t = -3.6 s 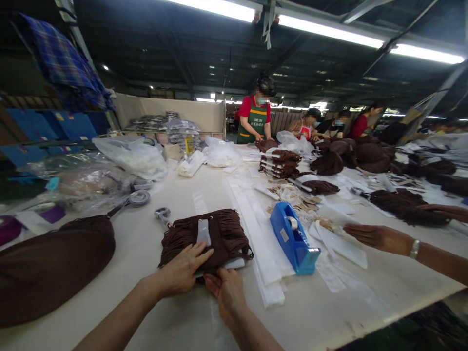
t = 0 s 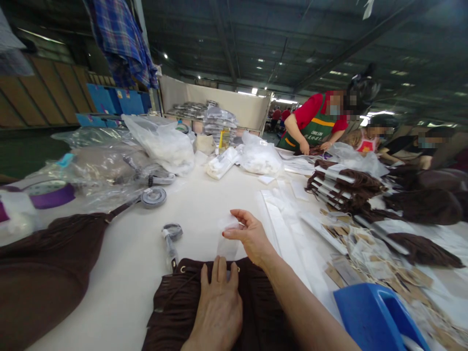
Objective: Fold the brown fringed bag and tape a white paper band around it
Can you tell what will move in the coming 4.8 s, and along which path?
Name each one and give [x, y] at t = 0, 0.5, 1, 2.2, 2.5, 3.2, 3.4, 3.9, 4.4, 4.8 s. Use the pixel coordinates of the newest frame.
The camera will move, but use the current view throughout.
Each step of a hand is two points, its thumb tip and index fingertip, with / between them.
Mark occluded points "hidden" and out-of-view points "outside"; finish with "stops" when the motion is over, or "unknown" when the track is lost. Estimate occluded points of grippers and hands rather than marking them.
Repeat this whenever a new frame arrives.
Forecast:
brown fringed bag: [218, 304] [220, 327] [226, 343] outside outside outside outside outside outside outside
white paper band: [229, 239] [232, 295] [233, 331] outside outside outside outside outside outside outside
left hand: [235, 291]/[235, 265] [218, 311]/[228, 275] [217, 350]/[219, 290] outside outside outside outside outside outside outside
right hand: [224, 235]/[232, 214] [240, 326]/[242, 290] outside outside unknown

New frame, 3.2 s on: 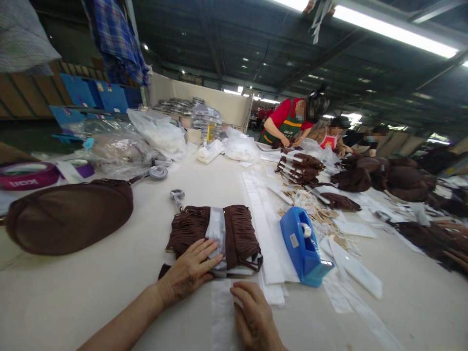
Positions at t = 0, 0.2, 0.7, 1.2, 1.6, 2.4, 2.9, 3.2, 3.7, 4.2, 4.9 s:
white paper band: [216, 231] [217, 229] [217, 232] [218, 233] [216, 242] [218, 241] [220, 235] [218, 235] [217, 236] [219, 235] [217, 232]
left hand: [208, 271]/[222, 258] [209, 271]/[222, 254] [205, 268]/[211, 230] [208, 266]/[211, 230] [214, 259]/[210, 229] [200, 265]/[221, 245] [217, 272]/[225, 262] [216, 271]/[225, 260] [218, 272]/[225, 260] [217, 270]/[225, 261] [209, 276]/[225, 250]
right hand: [245, 308]/[231, 291] [235, 273]/[220, 257] [221, 261]/[216, 260] [226, 261]/[217, 262] [222, 286]/[215, 282] [226, 304]/[216, 296] [249, 312]/[239, 294] [238, 324]/[224, 304] [219, 328]/[211, 332] [217, 334]/[212, 344] [223, 256]/[221, 265]

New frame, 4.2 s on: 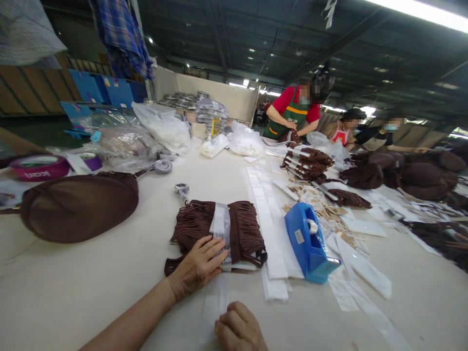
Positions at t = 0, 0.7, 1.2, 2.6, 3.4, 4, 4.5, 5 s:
piece of clear tape: hidden hidden hidden hidden [339, 290] [359, 233] [309, 228] [262, 230]
left hand: [219, 263]/[227, 254] [211, 269]/[227, 243] [218, 255]/[223, 238] [220, 258]/[225, 250] [211, 263]/[226, 253] [213, 264]/[225, 254] [214, 260]/[226, 252] [217, 259]/[226, 250]
right hand: [218, 326]/[213, 334] [225, 250]/[223, 258] [222, 238]/[223, 241] unknown

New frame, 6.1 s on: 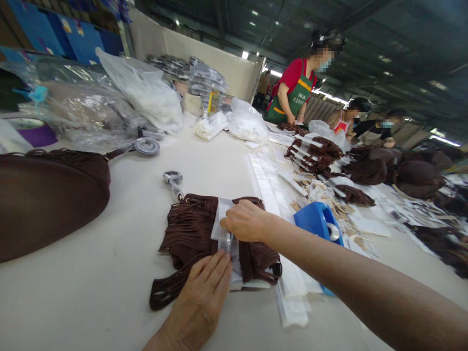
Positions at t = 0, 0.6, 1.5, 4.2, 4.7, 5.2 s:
brown fringed bag: [219, 238] [223, 222] [224, 251] hidden hidden hidden
white paper band: [226, 237] [227, 225] [227, 233] [274, 240] [274, 240] [251, 265]
right hand: [229, 226]/[229, 229] [232, 230]/[225, 218] [233, 268]/[222, 251] [291, 243]/[278, 239] [270, 262]/[263, 247] [243, 293]/[224, 278]

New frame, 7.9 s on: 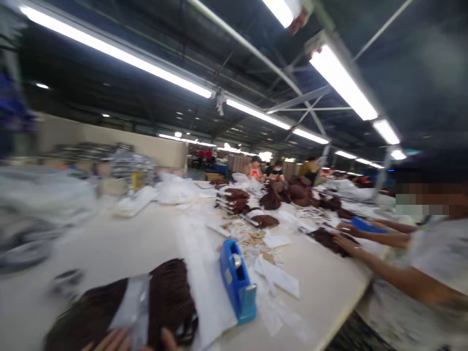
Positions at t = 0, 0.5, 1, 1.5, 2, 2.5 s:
brown fringed bag: hidden [115, 318] [107, 316] [97, 343] [103, 332] outside
white paper band: hidden [131, 322] [130, 328] [119, 329] [124, 338] outside

